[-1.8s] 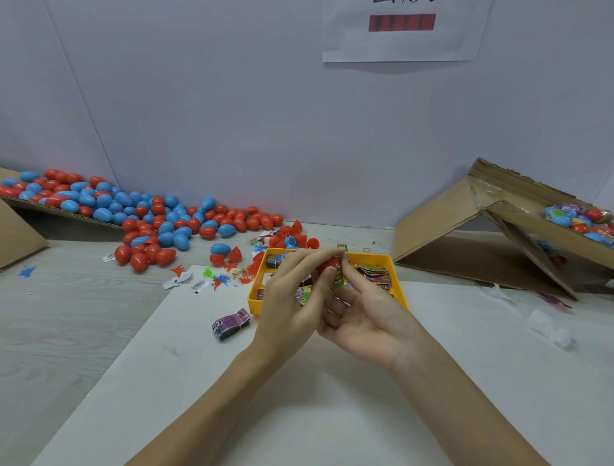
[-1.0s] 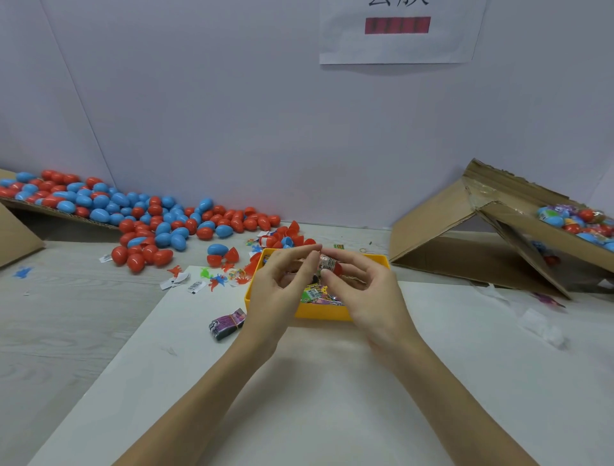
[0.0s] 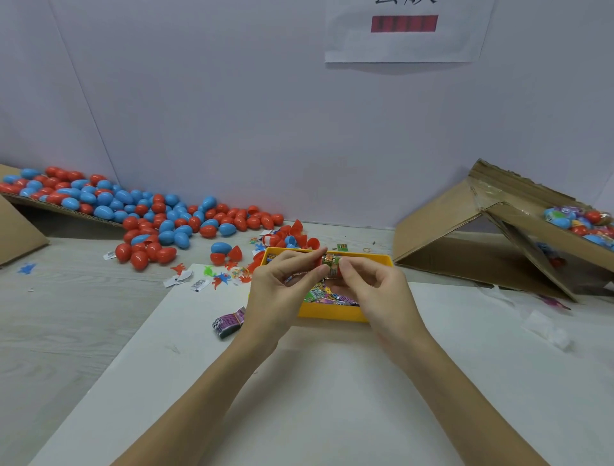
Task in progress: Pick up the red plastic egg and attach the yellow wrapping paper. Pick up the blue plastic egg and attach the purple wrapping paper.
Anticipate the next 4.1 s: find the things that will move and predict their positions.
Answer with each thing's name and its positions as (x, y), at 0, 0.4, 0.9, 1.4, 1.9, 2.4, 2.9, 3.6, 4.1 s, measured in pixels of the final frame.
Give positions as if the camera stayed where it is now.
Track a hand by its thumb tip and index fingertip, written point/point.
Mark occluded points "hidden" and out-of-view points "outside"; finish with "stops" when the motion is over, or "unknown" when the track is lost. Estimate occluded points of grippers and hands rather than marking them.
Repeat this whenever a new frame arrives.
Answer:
red plastic egg: (331, 265) (331, 266) (335, 274) (332, 270) (541, 208) stops
yellow printed wrapper: (332, 265) (332, 265) (338, 272) (336, 267) (544, 202) stops
blue plastic egg: (222, 247) (222, 247) (222, 247) (222, 247) (222, 247) (240, 241) (260, 234) (337, 272) (335, 274)
left hand: (324, 269)/(323, 248) (334, 277)/(330, 250) (329, 286)/(333, 258) (338, 286)/(331, 252) (324, 287)/(322, 275) (236, 235)/(236, 226) (266, 236)/(267, 219) (340, 279)/(336, 259) (338, 282)/(340, 260)
right hand: (345, 261)/(334, 258) (347, 260)/(334, 255) (325, 275)/(328, 260) (339, 270)/(332, 264) (409, 222)/(386, 224) (367, 257)/(351, 263) (365, 258)/(349, 264) (350, 258)/(340, 263) (347, 258)/(340, 277)

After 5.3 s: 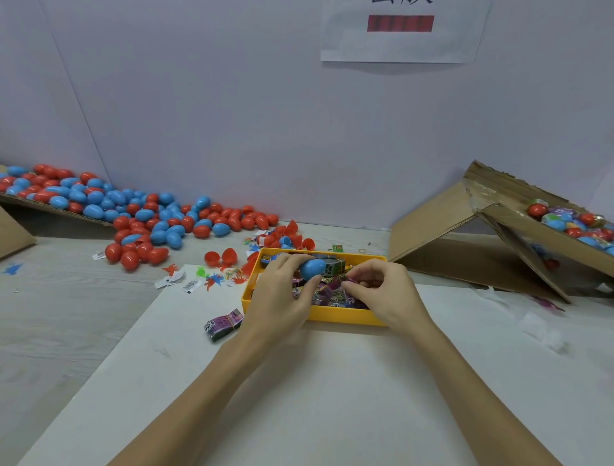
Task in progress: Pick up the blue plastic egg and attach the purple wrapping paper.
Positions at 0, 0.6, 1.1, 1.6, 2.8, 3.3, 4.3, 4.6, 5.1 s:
blue plastic egg: (313, 269) (314, 270) (315, 271) (322, 269) (320, 264) (323, 265) (323, 259) stops
purple printed wrapper: (338, 282) (347, 280) (343, 273) (342, 272) (335, 260) stops
left hand: (318, 276)/(313, 253) (320, 278)/(314, 255) (322, 278)/(317, 252) (327, 278)/(322, 259) (325, 276)/(323, 249) (325, 277)/(323, 245) (327, 272)/(320, 234) (333, 269)/(328, 239) (331, 270)/(328, 237)
right hand: (343, 282)/(348, 277) (345, 279)/(346, 268) (347, 269)/(344, 265) (343, 265)/(339, 272) (339, 262)/(336, 251) (342, 261)/(337, 250) (337, 259)/(331, 251) stops

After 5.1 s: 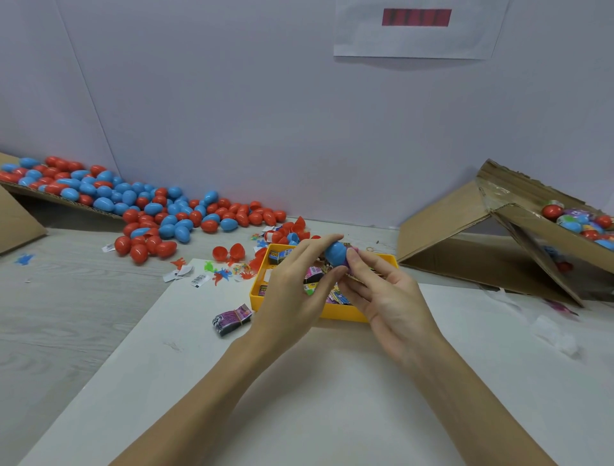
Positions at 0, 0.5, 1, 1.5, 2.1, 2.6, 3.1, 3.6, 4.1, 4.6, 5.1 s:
blue plastic egg: (336, 254) (333, 255) (338, 256) (340, 263) (333, 258) (334, 252) (333, 258) (331, 261) (339, 269) (338, 261) (334, 266)
purple printed wrapper: (349, 256) (346, 262) (341, 270) (341, 270) (337, 266) (341, 253) (337, 261) (332, 260) (334, 267) (338, 260) (339, 268)
left hand: (342, 268)/(339, 233) (338, 263)/(342, 232) (334, 256)/(342, 239) (332, 258)/(342, 245) (332, 256)/(338, 231) (330, 257)/(330, 240) (332, 260)/(335, 242) (327, 259)/(335, 244) (327, 251)/(332, 244) (328, 252)/(336, 240) (339, 275)/(338, 247)
right hand: (350, 254)/(343, 248) (341, 253)/(325, 258) (338, 253)/(329, 257) (341, 255)/(327, 257) (344, 252)/(328, 250) (347, 257)/(343, 239) (342, 261)/(336, 253) (339, 260)/(335, 257) (332, 269)/(335, 250) (344, 260)/(341, 254) (348, 260)/(342, 257)

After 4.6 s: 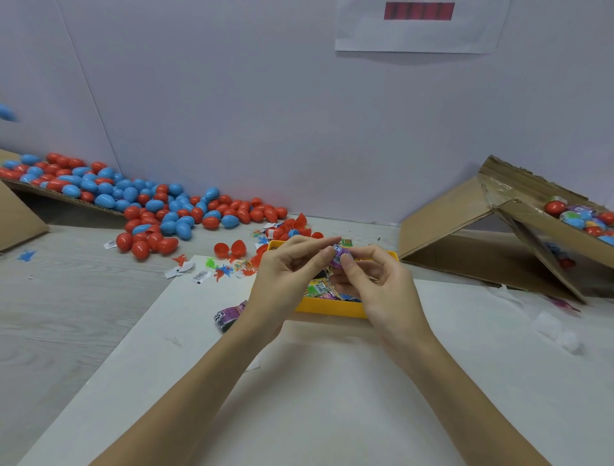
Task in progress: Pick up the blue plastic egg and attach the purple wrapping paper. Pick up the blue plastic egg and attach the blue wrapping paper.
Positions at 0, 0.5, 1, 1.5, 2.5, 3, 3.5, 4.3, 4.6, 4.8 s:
blue plastic egg: (341, 256) (337, 261) (339, 254) (343, 256) (333, 259) (559, 198) stops
purple printed wrapper: (341, 255) (341, 262) (337, 256) (340, 258) (330, 263) (560, 192) stops
blue plastic egg: (230, 221) (230, 221) (230, 221) (230, 221) (230, 221) (230, 221) (230, 221) (270, 223) (286, 224) (331, 261)
left hand: (329, 248)/(337, 236) (341, 271)/(339, 243) (336, 258)/(335, 254) (340, 260)/(339, 254) (338, 262)/(333, 262) (312, 245)/(320, 258) (311, 261)/(300, 250) (239, 217)/(231, 231) (308, 235)/(301, 230) (339, 270)/(326, 261)
right hand: (345, 256)/(343, 250) (349, 256)/(343, 253) (332, 277)/(341, 244) (339, 277)/(345, 246) (326, 285)/(332, 248) (462, 171)/(441, 179) (374, 249)/(357, 254) (373, 250)/(358, 253) (370, 252)/(355, 255) (363, 257)/(348, 255)

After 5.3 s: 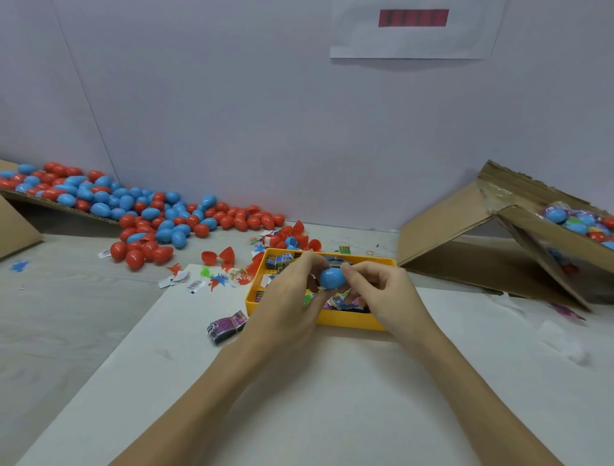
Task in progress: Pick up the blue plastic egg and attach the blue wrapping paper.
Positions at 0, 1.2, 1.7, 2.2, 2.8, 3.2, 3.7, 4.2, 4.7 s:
blue plastic egg: (332, 278) (316, 271) (319, 272) (322, 270) (328, 275) (327, 265) (333, 270) stops
left hand: (334, 291)/(329, 268) (322, 274)/(316, 257) (325, 279)/(321, 255) (327, 278)/(323, 255) (329, 278)/(330, 259) (328, 278)/(325, 255) (329, 280)/(327, 255) (329, 280)/(330, 254) (330, 277)/(332, 252)
right hand: (346, 265)/(337, 273) (348, 268)/(347, 267) (348, 269)/(348, 270) (347, 273)/(345, 267) (341, 275)/(343, 251) (346, 265)/(346, 255) (352, 259)/(350, 257) (354, 259)/(352, 259) (347, 259)/(347, 261)

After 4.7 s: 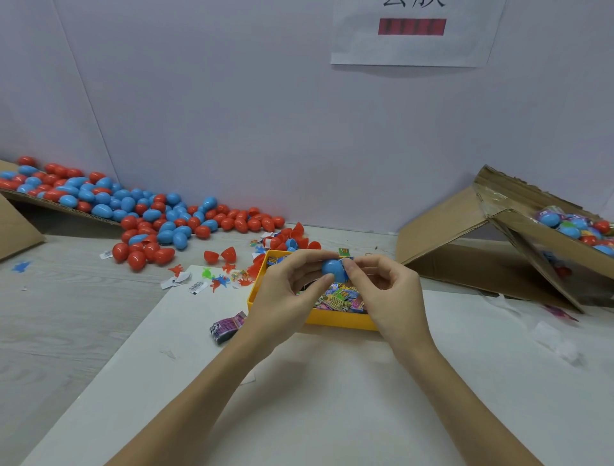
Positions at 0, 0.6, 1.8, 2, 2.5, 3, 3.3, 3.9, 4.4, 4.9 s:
left hand: (331, 279)/(333, 254) (325, 273)/(331, 248) (326, 266)/(333, 238) (326, 266)/(336, 243) (335, 270)/(343, 256) (330, 290)/(338, 260) (334, 291)/(339, 261) (332, 285)/(334, 256) (333, 285)/(334, 256) (332, 266)/(327, 258)
right hand: (348, 261)/(348, 263) (346, 263)/(347, 256) (339, 262)/(327, 264) (336, 262)/(322, 265) (343, 259)/(326, 264) (326, 281)/(332, 261) (324, 282)/(337, 257) (322, 277)/(336, 256) (331, 270)/(329, 256) (343, 276)/(342, 255)

